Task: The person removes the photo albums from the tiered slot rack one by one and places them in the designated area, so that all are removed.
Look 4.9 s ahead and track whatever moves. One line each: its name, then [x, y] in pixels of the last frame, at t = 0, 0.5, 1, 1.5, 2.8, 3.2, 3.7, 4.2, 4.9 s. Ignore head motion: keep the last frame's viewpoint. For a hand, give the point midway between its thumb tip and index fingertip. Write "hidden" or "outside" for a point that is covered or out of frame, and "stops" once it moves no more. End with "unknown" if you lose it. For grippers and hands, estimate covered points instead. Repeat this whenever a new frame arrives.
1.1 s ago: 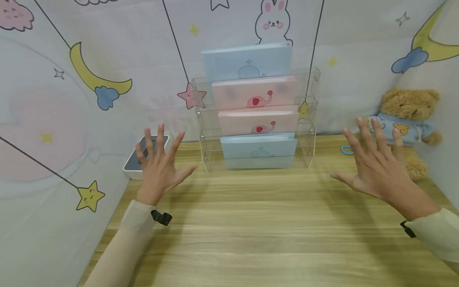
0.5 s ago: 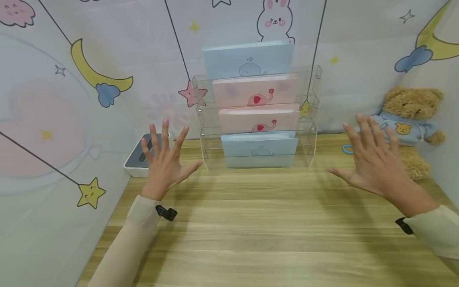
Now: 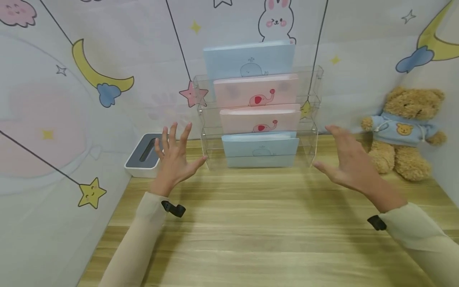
blue whale photo album: [260, 150] [260, 150] [260, 150] [260, 150] [260, 152] [259, 152] [260, 151] [259, 148] [255, 141]
right hand: [313, 145] [295, 146] [289, 144] [285, 142] [277, 141] [277, 141] [277, 138] [278, 132] [279, 124]

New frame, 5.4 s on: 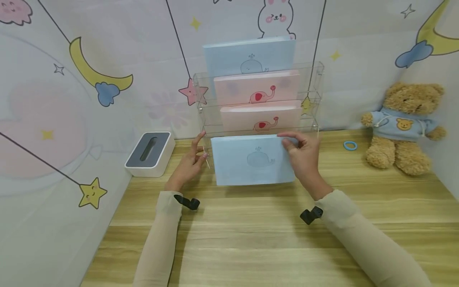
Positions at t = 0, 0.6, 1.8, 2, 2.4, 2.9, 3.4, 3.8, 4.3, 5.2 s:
blue whale photo album: [253, 160] [249, 182] [248, 185] stops
right hand: [276, 137] [266, 155] [270, 156] [271, 153] [279, 143] [289, 121] [293, 112] [292, 109] [285, 108] [277, 109]

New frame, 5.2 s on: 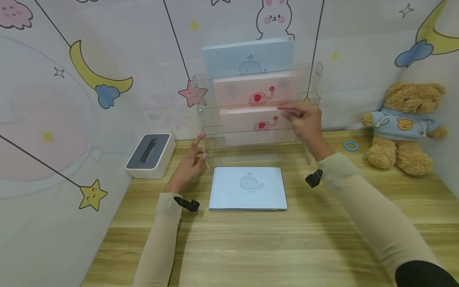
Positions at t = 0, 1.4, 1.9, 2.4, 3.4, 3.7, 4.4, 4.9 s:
pink elephant photo album: [260, 125] [282, 113] [304, 134] [319, 153] [328, 178] [326, 181] [325, 184] [325, 184]
right hand: [276, 109] [309, 91] [329, 108] [343, 124] [338, 151] [335, 155] [327, 132] [316, 108]

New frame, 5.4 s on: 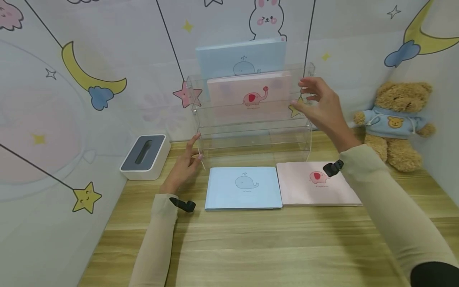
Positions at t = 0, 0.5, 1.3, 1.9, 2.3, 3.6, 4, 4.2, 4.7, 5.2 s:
pink elephant photo album: [250, 98] [250, 98] [249, 99] [250, 99] [250, 98] [250, 91] [250, 116] [250, 129] [250, 158] [250, 192]
right hand: [290, 92] [282, 82] [266, 79] [266, 79] [268, 77] [277, 68] [276, 94] [275, 107] [276, 137] [275, 168]

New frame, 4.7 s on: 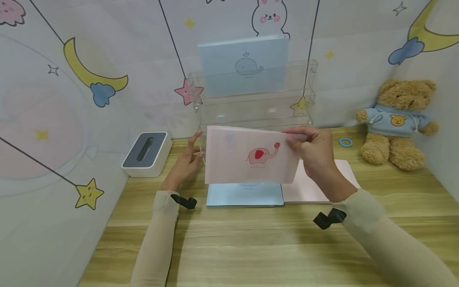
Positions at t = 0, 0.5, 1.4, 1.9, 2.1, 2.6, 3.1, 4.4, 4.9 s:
pink elephant photo album: [253, 155] [253, 190] [251, 240] stops
right hand: [278, 135] [278, 166] [268, 210] [263, 209] [262, 209] [263, 203] [261, 192] [275, 79] [277, 50]

